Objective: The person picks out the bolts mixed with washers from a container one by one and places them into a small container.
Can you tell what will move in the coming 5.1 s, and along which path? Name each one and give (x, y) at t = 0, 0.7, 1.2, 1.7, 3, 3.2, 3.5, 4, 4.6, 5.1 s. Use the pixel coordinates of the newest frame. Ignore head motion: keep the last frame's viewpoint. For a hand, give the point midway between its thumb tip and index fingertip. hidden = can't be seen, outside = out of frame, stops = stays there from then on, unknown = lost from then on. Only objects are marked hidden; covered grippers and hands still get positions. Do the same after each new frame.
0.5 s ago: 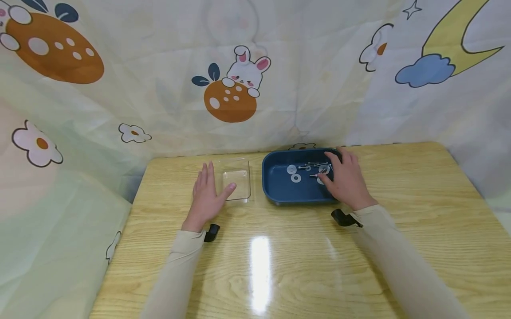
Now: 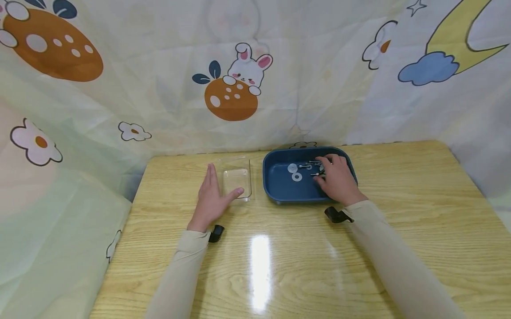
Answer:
small silver bolt: (315, 175) (315, 175) (315, 175) (313, 174) (297, 168) (291, 169) (283, 170) (271, 172) (258, 175) (250, 177)
right hand: (319, 168) (316, 173) (316, 174) (315, 174) (298, 169) (292, 170) (285, 172) (271, 174) (259, 176) (251, 178)

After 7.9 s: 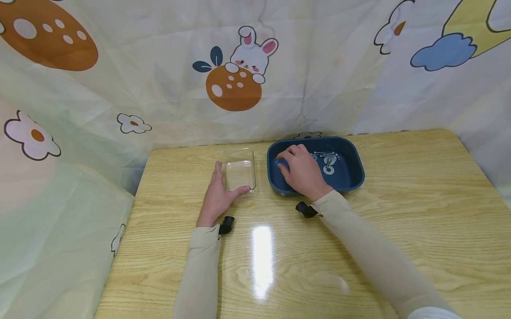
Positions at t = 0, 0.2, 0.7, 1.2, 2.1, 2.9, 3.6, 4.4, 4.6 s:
right hand: (280, 162) (287, 161) (302, 160) (316, 159) (329, 161) (331, 161) (333, 161) (330, 162) (327, 162)

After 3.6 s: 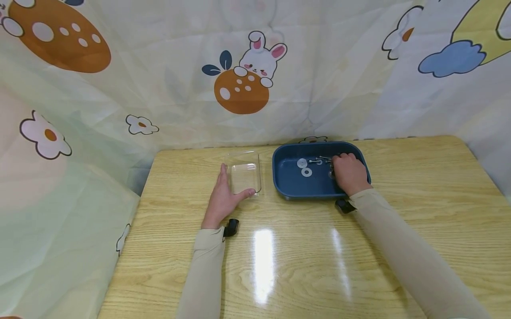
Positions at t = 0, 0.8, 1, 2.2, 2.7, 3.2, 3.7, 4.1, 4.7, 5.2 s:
small silver bolt: hidden (329, 167) (328, 166) (306, 164) (293, 167) (279, 170) (270, 172) (265, 174) (256, 176) (255, 179)
right hand: (339, 165) (335, 166) (332, 166) (310, 165) (296, 169) (283, 172) (273, 174) (268, 175) (259, 177) (255, 179)

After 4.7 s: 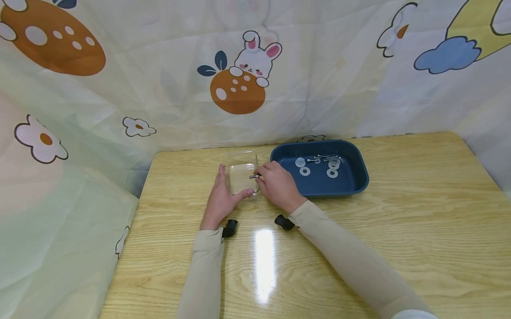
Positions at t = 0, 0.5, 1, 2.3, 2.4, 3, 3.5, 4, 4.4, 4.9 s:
small silver bolt: (254, 176) (253, 179) (244, 189) stops
right hand: (257, 177) (253, 179) (254, 180) (275, 169) (278, 168) (290, 165) (299, 164) (306, 163) (309, 163) (313, 162)

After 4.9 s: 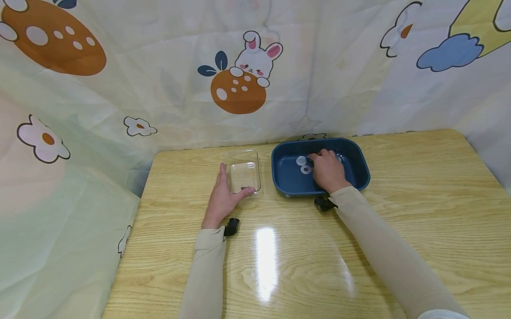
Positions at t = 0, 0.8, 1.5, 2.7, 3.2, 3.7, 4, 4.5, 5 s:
small silver bolt: hidden (312, 166) (310, 166) (302, 164) (296, 166) (287, 167) (281, 167) (271, 170) (264, 172)
right hand: (314, 161) (318, 165) (314, 165) (305, 163) (297, 165) (287, 167) (282, 167) (272, 170) (263, 173)

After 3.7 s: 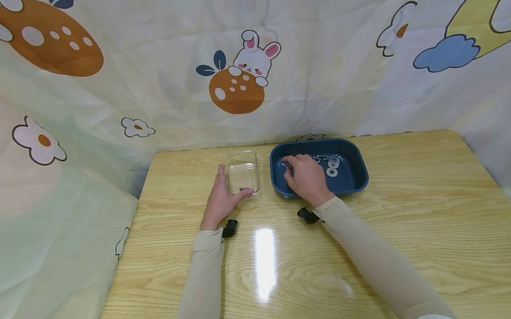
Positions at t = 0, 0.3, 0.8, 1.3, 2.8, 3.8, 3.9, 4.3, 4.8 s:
small silver bolt: (286, 166) (280, 166) (271, 169) (263, 171) (249, 179) (252, 184) stops
right hand: (286, 166) (281, 166) (271, 169) (263, 172) (249, 179) (258, 171) (260, 170) (268, 169) (279, 165)

